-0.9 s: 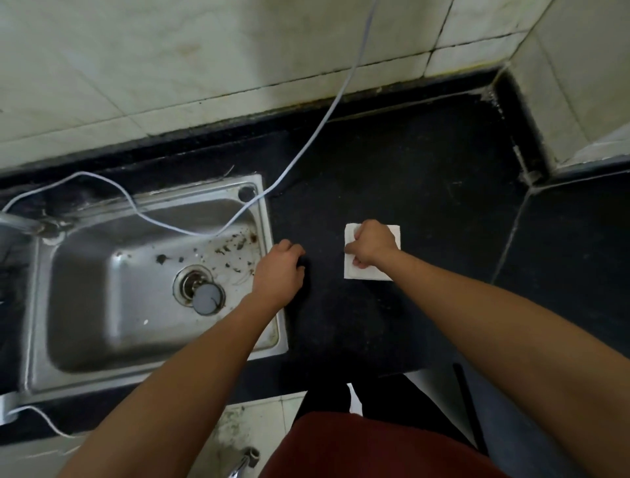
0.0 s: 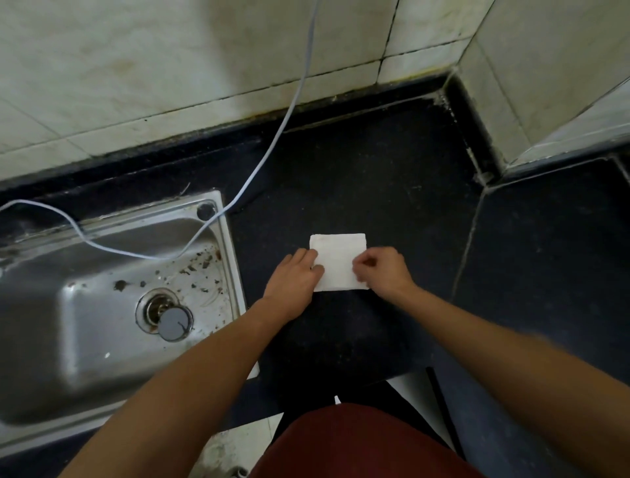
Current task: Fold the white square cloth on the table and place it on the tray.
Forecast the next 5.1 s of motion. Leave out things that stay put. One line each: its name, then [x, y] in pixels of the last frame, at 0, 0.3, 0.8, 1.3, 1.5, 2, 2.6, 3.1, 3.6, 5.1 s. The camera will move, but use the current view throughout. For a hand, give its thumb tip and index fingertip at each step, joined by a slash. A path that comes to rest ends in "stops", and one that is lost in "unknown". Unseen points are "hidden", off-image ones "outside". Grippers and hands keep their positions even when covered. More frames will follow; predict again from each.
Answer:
folded white square cloth: [339, 262] [339, 262] [340, 265] [361, 259] [374, 284] outside outside hidden hidden hidden
left hand: [313, 280]/[321, 264] [315, 277]/[313, 274] [320, 249]/[326, 223] [344, 247]/[343, 244] [359, 256]/[362, 247] outside outside unknown
right hand: [357, 267]/[354, 269] [365, 270]/[363, 272] [355, 247]/[354, 240] [387, 253]/[389, 246] [408, 274]/[413, 275] outside unknown

